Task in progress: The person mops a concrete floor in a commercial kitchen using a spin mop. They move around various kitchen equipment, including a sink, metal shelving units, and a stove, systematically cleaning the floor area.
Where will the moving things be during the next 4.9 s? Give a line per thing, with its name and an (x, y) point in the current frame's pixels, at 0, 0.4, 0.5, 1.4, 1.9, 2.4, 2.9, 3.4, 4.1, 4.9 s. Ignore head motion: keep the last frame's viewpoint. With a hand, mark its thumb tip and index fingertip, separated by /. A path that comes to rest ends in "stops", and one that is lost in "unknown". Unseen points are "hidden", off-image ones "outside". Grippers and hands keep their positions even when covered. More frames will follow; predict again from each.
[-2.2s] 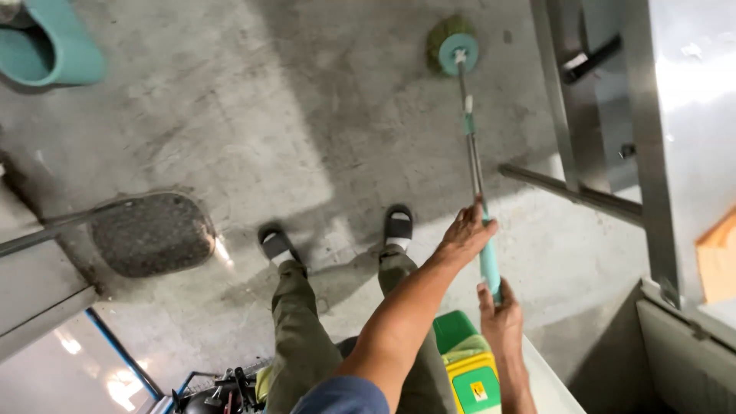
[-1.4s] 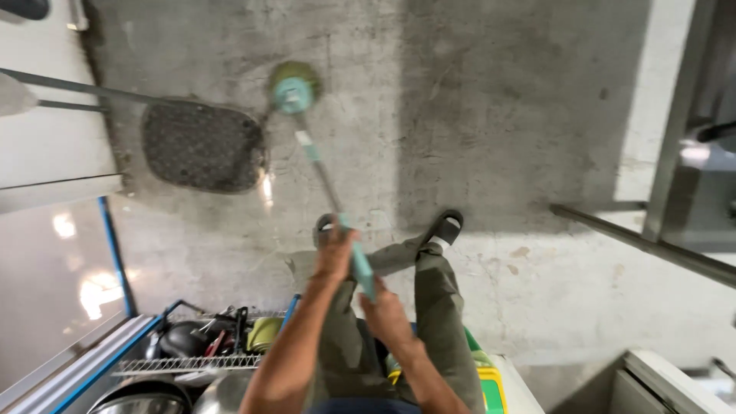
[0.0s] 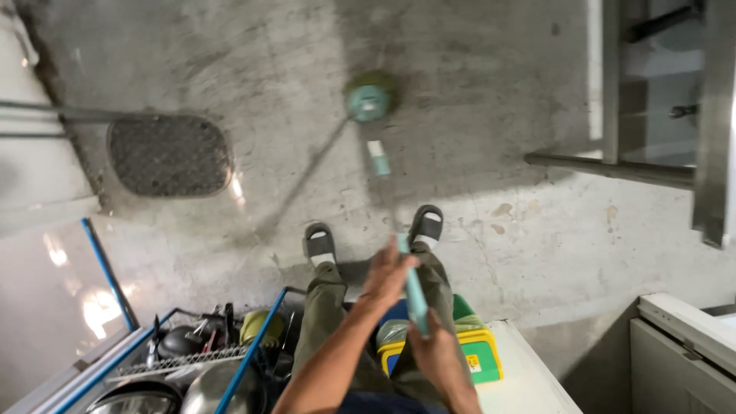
teal spin mop: (389, 201) (275, 226) (297, 224) (451, 238) (260, 227) (231, 227) (188, 250) (139, 182) (371, 83) (241, 78)
left hand: (413, 267)/(401, 241) (326, 284)/(332, 274) (349, 279)/(357, 275) (478, 310)/(466, 294) (317, 260)/(321, 247) (306, 216)/(304, 205) (245, 166)/(223, 153) (124, 76)/(121, 71) outside outside
right hand: (410, 325)/(417, 308) (336, 330)/(349, 310) (363, 332)/(375, 317) (462, 372)/(475, 360) (320, 306)/(336, 293) (306, 248)/(303, 220) (202, 166)/(187, 147) (29, 19)/(34, 37) outside outside

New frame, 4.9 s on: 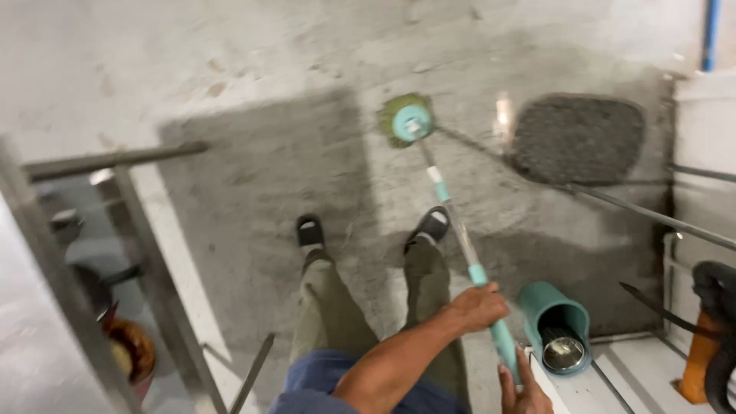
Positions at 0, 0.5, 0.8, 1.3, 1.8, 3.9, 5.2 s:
teal spin mop: (458, 228) (415, 191) (249, 169) (361, 117) (534, 106) (130, 15) outside
left hand: (497, 312)/(494, 316) (422, 274)/(422, 276) (299, 224)/(301, 224) (419, 184)/(416, 188) (534, 195)/(529, 197) (237, 22)/(241, 21) outside
right hand: (501, 367)/(519, 349) (417, 329)/(436, 309) (293, 254)/(305, 232) (420, 228)/(432, 206) (528, 228)/(538, 224) (246, 17)/outside outside

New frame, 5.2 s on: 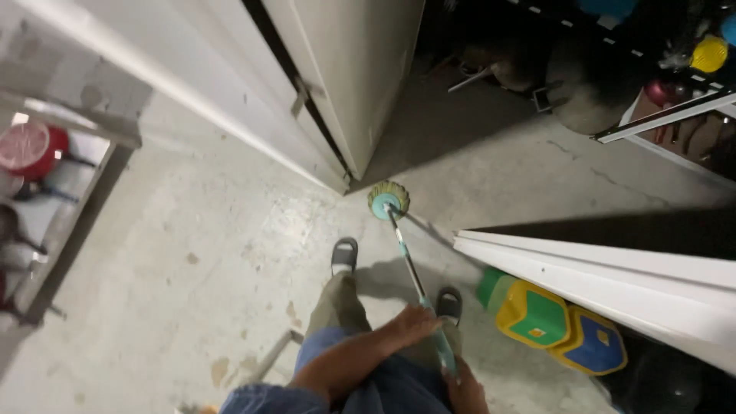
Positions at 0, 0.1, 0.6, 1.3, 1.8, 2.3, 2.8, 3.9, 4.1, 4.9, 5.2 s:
teal spin mop: (414, 276) (400, 269) (375, 269) (328, 269) (340, 260) (297, 344) (301, 274) (254, 279) (265, 243) (223, 278) (217, 239)
left hand: (428, 329)/(437, 321) (407, 325)/(419, 309) (356, 328)/(378, 319) (300, 307)/(309, 297) (297, 279)/(308, 285) (252, 331)/(256, 338) (258, 264)/(261, 270) (214, 275)/(218, 264) (211, 241)/(222, 247) (171, 257)/(176, 265) (168, 234)/(172, 239)
right hand: (441, 365)/(452, 352) (415, 368)/(431, 353) (356, 378)/(371, 367) (247, 357)/(272, 356) (244, 314)/(263, 320) (192, 339)/(198, 349) (195, 261)/(211, 275) (138, 255)/(155, 270) (145, 247)/(165, 259) (95, 239)/(111, 257) (80, 232)/(105, 249)

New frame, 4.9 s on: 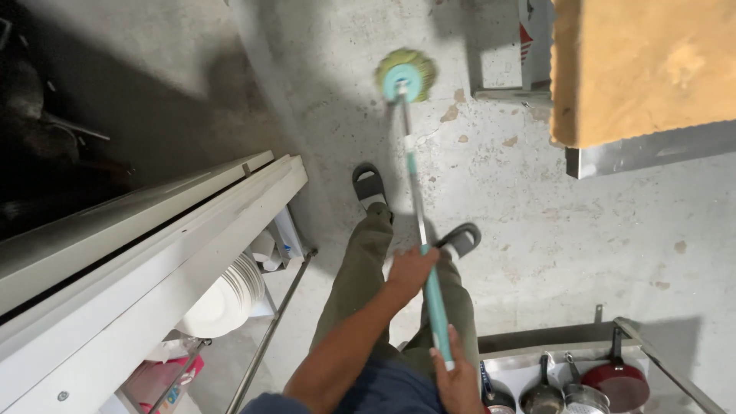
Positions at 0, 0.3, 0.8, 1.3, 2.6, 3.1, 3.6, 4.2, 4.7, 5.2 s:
teal spin mop: (417, 207) (382, 240) (495, 263) (522, 299) outside (701, 162) outside (723, 122) (682, 85) outside
left hand: (427, 270)/(432, 260) (411, 285)/(413, 279) (486, 312)/(488, 308) (510, 352)/(520, 347) outside (669, 197)/(677, 195) (715, 156)/(717, 152) (685, 151)/(689, 148) (628, 101)/(628, 102) outside
right hand: (435, 352)/(452, 325) (444, 364)/(450, 333) (503, 399)/(511, 376) outside/(534, 412) outside (701, 264)/(704, 242) outside (710, 228)/(704, 207) (682, 168)/(689, 154) outside

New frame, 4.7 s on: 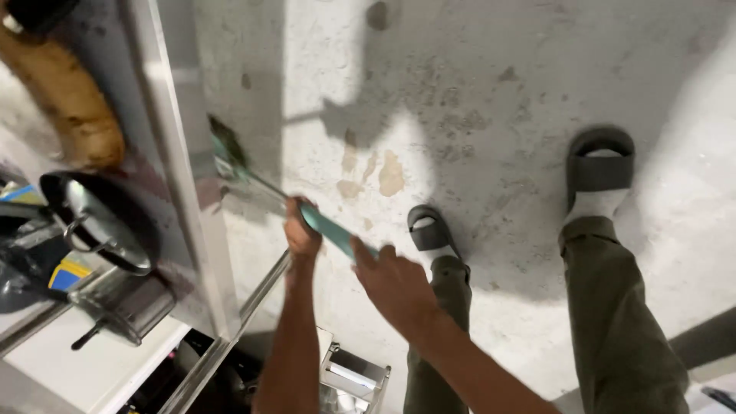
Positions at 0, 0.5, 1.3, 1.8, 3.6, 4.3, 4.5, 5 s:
teal spin mop: (279, 193) (342, 49) (386, 180) outside (688, 85) hidden outside hidden
left hand: (306, 205)/(311, 201) (367, 97)/(378, 86) (435, 224)/(440, 208) outside (711, 218)/(732, 194) outside outside outside
right hand: (358, 267)/(354, 238) (436, 209)/(448, 162) (539, 348)/(543, 288) (439, 126)/(453, 67) unknown

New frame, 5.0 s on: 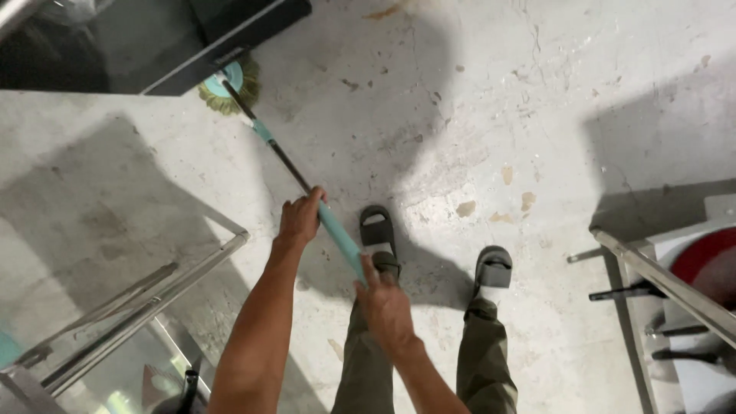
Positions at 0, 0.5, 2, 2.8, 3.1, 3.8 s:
teal spin mop: (293, 170) (407, 171) (379, 234) (346, 298) (360, 304) (482, 351)
left hand: (317, 214)/(324, 205) (422, 232)/(426, 223) (416, 278)/(417, 269) (380, 333)/(382, 337) (392, 338)/(396, 335) (509, 405)/(507, 406)
right hand: (356, 288)/(367, 255) (444, 332)/(462, 300) (464, 369)/(474, 336) outside/(422, 398) outside/(447, 411) outside

